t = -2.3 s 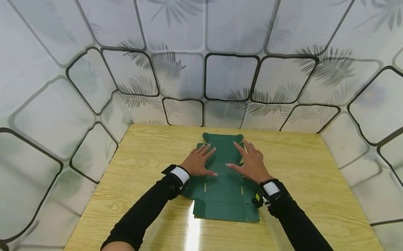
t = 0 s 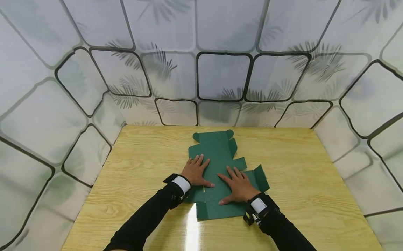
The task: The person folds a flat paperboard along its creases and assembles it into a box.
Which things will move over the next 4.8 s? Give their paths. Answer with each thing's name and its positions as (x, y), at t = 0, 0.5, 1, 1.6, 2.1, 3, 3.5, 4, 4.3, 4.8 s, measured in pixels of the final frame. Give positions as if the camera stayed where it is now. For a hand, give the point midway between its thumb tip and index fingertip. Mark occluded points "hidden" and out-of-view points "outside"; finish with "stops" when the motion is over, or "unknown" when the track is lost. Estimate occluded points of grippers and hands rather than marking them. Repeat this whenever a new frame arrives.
dark green paperboard box blank: (219, 176) (215, 185) (216, 183) (216, 181) (217, 182) (216, 181) (217, 181) (217, 179) stops
right hand: (219, 187) (218, 196) stops

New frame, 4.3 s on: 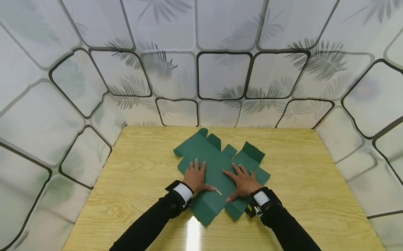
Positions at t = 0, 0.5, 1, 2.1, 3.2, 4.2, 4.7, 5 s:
left hand: (209, 175) (209, 175) (209, 174) (195, 169) (195, 171) (196, 174) (197, 176) (198, 178)
right hand: (225, 184) (223, 185) (225, 183) (226, 184) (226, 183) (229, 182) (231, 180) (232, 178)

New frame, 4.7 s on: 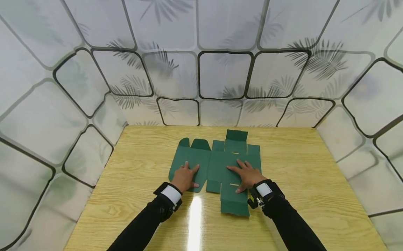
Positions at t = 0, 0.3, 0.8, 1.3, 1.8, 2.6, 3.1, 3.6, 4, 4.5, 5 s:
left hand: (199, 175) (199, 177) (201, 180) (194, 176) (189, 172) (190, 173) (191, 180) (192, 182) (194, 184) stops
right hand: (232, 179) (233, 177) (235, 175) (236, 175) (235, 175) (234, 176) (235, 175) (235, 174) (237, 172) stops

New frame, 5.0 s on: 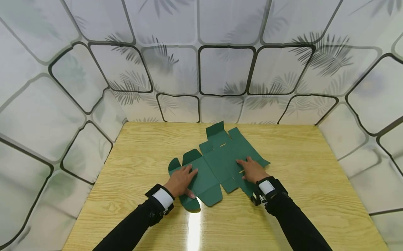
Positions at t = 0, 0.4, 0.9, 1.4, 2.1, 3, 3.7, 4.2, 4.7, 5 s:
left hand: (196, 183) (197, 184) (202, 188) (201, 189) (204, 188) (209, 190) (213, 193) (215, 194) stops
right hand: (239, 169) (236, 168) (236, 168) (235, 166) (233, 165) (231, 167) stops

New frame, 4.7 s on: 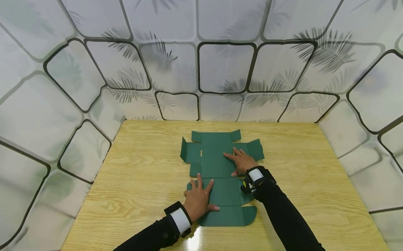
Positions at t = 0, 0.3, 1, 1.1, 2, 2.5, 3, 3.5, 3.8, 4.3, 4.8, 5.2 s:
left hand: (216, 194) (216, 194) (214, 192) (212, 187) (203, 136) (203, 135) (214, 141) (215, 145) (214, 145) (200, 161) (208, 168) (212, 174)

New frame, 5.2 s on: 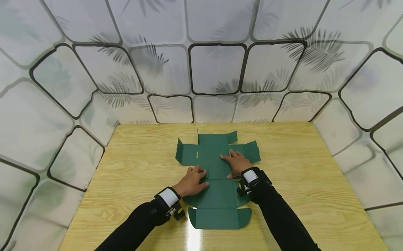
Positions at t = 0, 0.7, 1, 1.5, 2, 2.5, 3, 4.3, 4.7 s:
left hand: (207, 176) (195, 183) (195, 184) (194, 184) (194, 185) (194, 184) (194, 184) (191, 168) (188, 152)
right hand: (225, 166) (224, 166) (222, 161) (217, 148) stops

